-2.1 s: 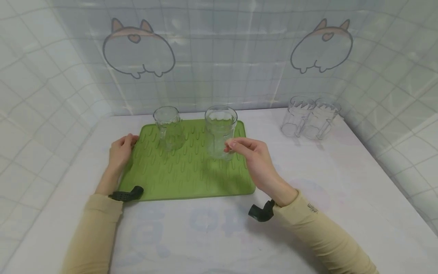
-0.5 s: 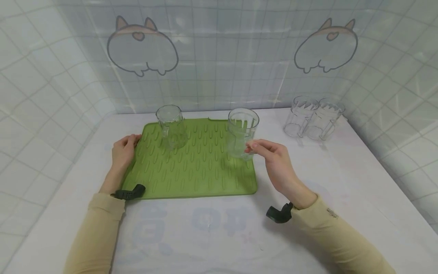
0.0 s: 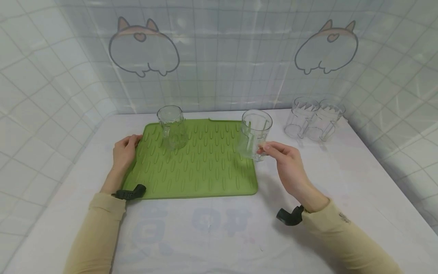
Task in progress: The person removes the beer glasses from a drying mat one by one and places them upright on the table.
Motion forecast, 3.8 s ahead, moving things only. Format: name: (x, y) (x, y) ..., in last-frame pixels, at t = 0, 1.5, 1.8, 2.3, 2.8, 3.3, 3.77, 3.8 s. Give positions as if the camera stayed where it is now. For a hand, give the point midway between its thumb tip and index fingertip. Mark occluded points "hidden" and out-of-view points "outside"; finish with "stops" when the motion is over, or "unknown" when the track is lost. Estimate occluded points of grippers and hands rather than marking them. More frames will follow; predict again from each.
clear beer mug with handle: (254, 135) (290, 140) (297, 141) (311, 140) (322, 141) (330, 142) (336, 144) (337, 144)
right hand: (256, 146) (294, 149) (303, 149) (318, 148) (334, 148) (344, 149) (351, 150) (352, 150)

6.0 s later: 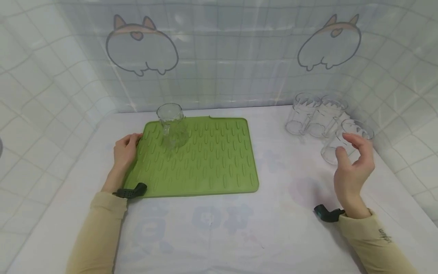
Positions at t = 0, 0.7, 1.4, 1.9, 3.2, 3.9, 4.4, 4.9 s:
right hand: (341, 141) (292, 138) (254, 137) (227, 135) (183, 133) (172, 132) (167, 134) (162, 136)

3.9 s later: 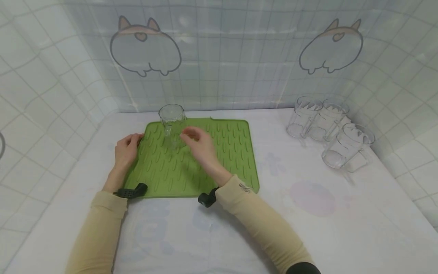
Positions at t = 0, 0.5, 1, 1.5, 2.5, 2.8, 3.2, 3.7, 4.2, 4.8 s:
clear beer mug with handle: (174, 126) (174, 126) (174, 126) (174, 124) (175, 127) (175, 127) (175, 128) (176, 129) (177, 129) (184, 132)
right hand: (174, 132) (169, 134) (164, 136) (162, 136) (165, 137) (165, 138) (164, 138) (165, 137) (166, 137) (174, 141)

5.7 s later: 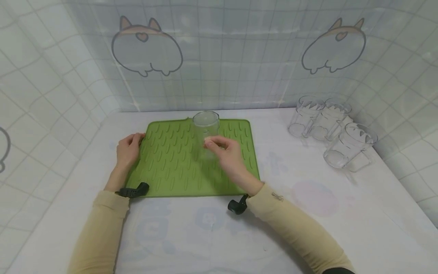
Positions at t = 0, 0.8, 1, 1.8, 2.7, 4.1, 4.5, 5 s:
clear beer mug with handle: (207, 133) (221, 134) (226, 135) (228, 137) (229, 138) (224, 144) (222, 146) (222, 148)
left hand: (132, 133) (132, 133) (132, 133) (134, 132) (170, 129) (199, 142) stops
right hand: (198, 141) (214, 144) (218, 146) (218, 152) (218, 153) (211, 163) (209, 168) (209, 170)

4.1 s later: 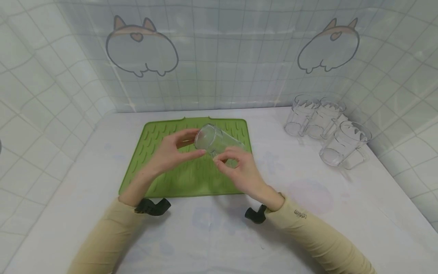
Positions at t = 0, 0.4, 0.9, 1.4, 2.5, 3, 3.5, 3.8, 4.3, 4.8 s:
clear beer mug with handle: (221, 144) (219, 146) (219, 147) (217, 147) (210, 142) (204, 138) (203, 135) (202, 134) (205, 134) (208, 133)
left hand: (195, 142) (196, 144) (198, 144) (197, 144) (191, 138) (182, 132) (179, 131) (179, 131) (180, 133) (182, 135)
right hand: (208, 163) (206, 168) (206, 170) (205, 170) (206, 164) (218, 151) (214, 156) (213, 157) (217, 154) (222, 150)

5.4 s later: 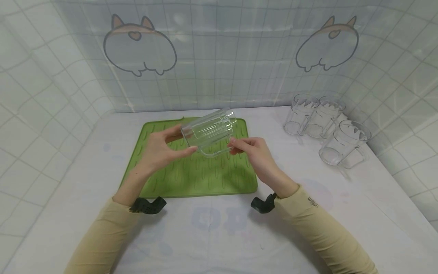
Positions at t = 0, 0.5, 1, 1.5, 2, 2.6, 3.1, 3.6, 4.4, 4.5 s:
clear beer mug with handle: (209, 130) (212, 131) (213, 133) (215, 134) (216, 135) stops
left hand: (185, 138) (191, 146) (196, 151) (199, 153) (200, 154) (184, 142) (161, 131) (144, 129) (132, 135) (130, 135)

